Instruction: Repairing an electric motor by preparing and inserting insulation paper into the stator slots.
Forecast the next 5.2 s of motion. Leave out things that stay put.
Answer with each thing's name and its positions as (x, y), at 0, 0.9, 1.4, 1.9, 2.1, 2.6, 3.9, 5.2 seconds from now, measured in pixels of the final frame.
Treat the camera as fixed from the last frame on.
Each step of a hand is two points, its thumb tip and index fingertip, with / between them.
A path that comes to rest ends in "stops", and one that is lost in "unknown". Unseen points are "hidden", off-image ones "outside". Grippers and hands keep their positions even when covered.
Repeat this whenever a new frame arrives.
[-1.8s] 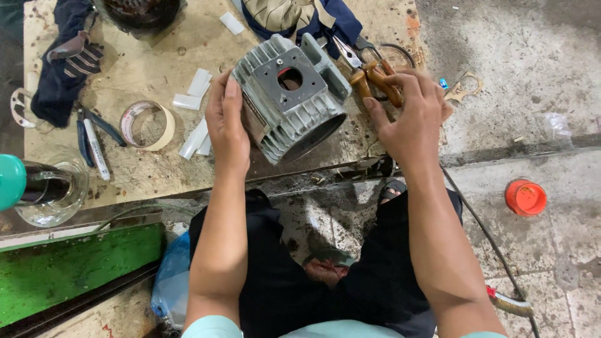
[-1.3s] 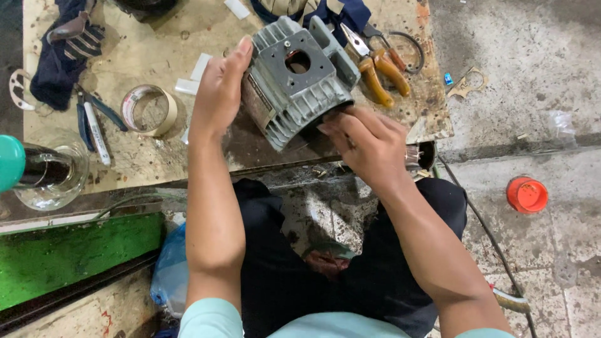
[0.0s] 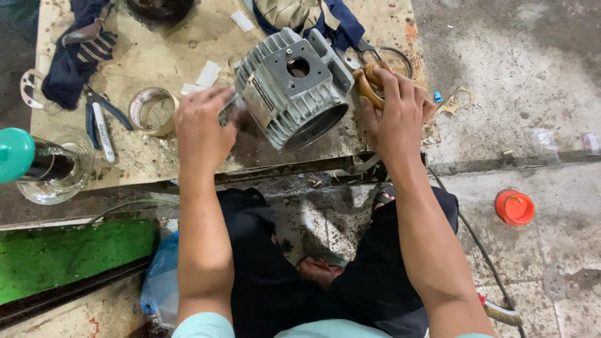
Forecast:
yellow-handled pliers: (368, 77) (408, 83) (395, 180) (399, 162) (393, 161) (391, 158) (379, 159) (369, 163)
white insulation paper strip: hidden (201, 78) (353, 170) (360, 155) (354, 153) (354, 149) (354, 146) (343, 144)
left hand: (241, 114)/(238, 91) (205, 76)/(200, 67) (358, 171)/(354, 153) (353, 158)/(356, 151) (346, 149)/(352, 146) (348, 152)/(350, 152) (355, 146)/(353, 137) (347, 147)/(349, 132)
right hand: (361, 98)/(375, 69) (406, 121)/(422, 66) (361, 172)/(369, 171) (365, 157)/(373, 159) (360, 157)/(368, 162) (357, 151)/(359, 149) (360, 142)/(361, 140) (358, 176)/(349, 155)

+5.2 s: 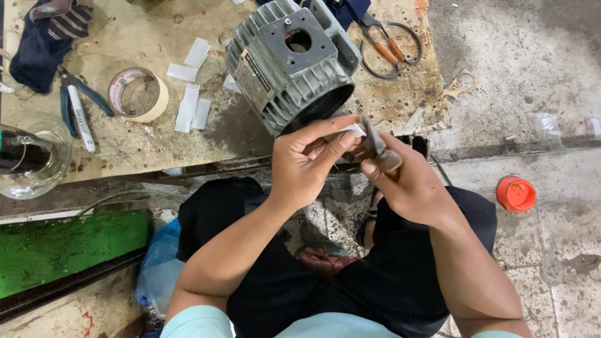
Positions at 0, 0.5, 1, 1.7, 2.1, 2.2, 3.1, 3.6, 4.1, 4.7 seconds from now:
yellow-handled pliers: (380, 155) (387, 157) (400, 150) (413, 151) (407, 158) (405, 155) (395, 164) (377, 153) (376, 158) (395, 100)
white insulation paper strip: (349, 132) (358, 136) (355, 140) (368, 153) (365, 141) (366, 139) (363, 158) (343, 131) (349, 136) (355, 133)
left hand: (354, 136)/(356, 120) (358, 145)/(356, 127) (358, 145)/(343, 138) (358, 152)/(365, 147) (359, 149)/(363, 142) (358, 148)/(362, 140) (361, 152)/(360, 153) (346, 137)/(347, 122) (351, 141)/(349, 125) (344, 137)/(352, 117)
right hand: (364, 168)/(354, 145) (370, 162)/(369, 134) (362, 161)/(369, 159) (374, 157)/(377, 151) (368, 145)/(371, 145) (371, 140)/(372, 141) (354, 154)/(365, 155) (354, 167)/(347, 157) (354, 169)/(350, 150) (382, 118)/(415, 72)

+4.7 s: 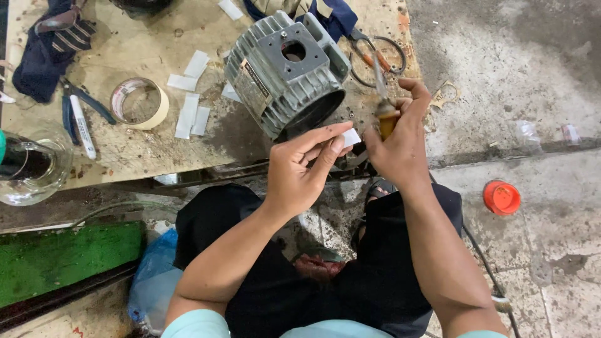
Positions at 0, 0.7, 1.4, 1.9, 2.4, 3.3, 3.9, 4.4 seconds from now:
yellow-handled pliers: (385, 109) (358, 98) stops
white insulation paper strip: (350, 137) (347, 152) (358, 146) stops
left hand: (341, 141)/(347, 123) (337, 150)/(344, 128) (353, 148)/(357, 141) (359, 152)/(353, 136) (351, 149)/(362, 143) (355, 149)/(342, 151) (359, 149)/(359, 142) (357, 148)/(360, 137)
right hand: (374, 126)/(402, 83) (350, 155)/(344, 152) (363, 141)/(367, 140) (362, 145)/(364, 134) (366, 139)/(360, 137) (369, 142)/(376, 140) (364, 144)/(370, 139) (366, 140)/(365, 130)

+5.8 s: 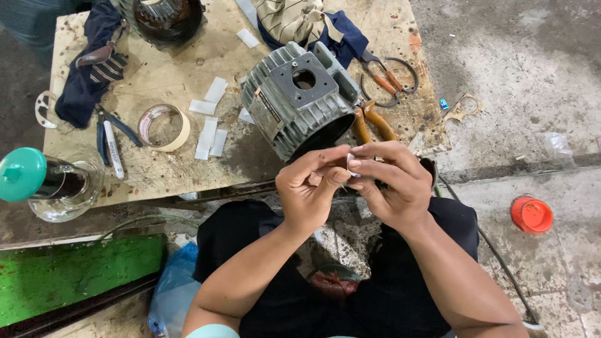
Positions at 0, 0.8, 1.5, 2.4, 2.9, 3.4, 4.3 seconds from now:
white insulation paper strip: (352, 165) (350, 151) hidden hidden hidden hidden hidden
left hand: (348, 169)/(344, 150) (316, 166)/(322, 159) (295, 133)/(241, 76) (299, 137)/(249, 77) (298, 139)/(246, 76) (297, 140)/(250, 71) (256, 77)/(266, 67)
right hand: (350, 178)/(352, 164) (354, 155)/(354, 148) (312, 142)/(309, 130) (304, 140)/(306, 123) (306, 150)/(308, 124) (307, 145)/(313, 132) (312, 140)/(328, 138)

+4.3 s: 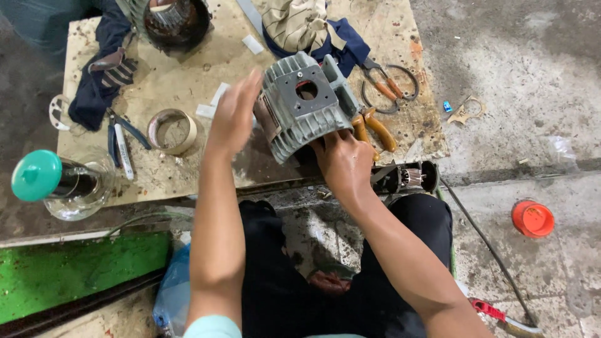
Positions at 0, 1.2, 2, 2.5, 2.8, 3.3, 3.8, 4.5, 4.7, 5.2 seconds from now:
yellow-handled pliers: (367, 121) (367, 121) (364, 127) (361, 126) (363, 127) (367, 125) (391, 109) (395, 155) (382, 155) (376, 164)
white insulation paper strip: hidden hidden hidden hidden hidden (220, 97) (206, 86) (352, 170) (344, 161) (339, 165)
white insulation paper strip: (220, 93) (220, 93) (220, 93) (225, 100) (231, 105) (224, 113) stops
left hand: (256, 82)/(267, 70) (267, 72)/(290, 76) (268, 71)/(276, 52) (235, 120)/(221, 104) (234, 114)/(225, 110) (212, 101)/(213, 102) (205, 83)/(200, 88) (341, 167)/(343, 160) (336, 159)/(340, 152) (332, 162)/(335, 153)
right hand: (312, 140)/(328, 139) (310, 155)/(324, 156) (354, 135)/(365, 112) (352, 140)/(362, 106) (355, 134)/(359, 113) (361, 131)/(364, 115) (409, 113)/(397, 95) (363, 165)/(362, 159) (350, 163)/(350, 161) (342, 163)/(342, 162)

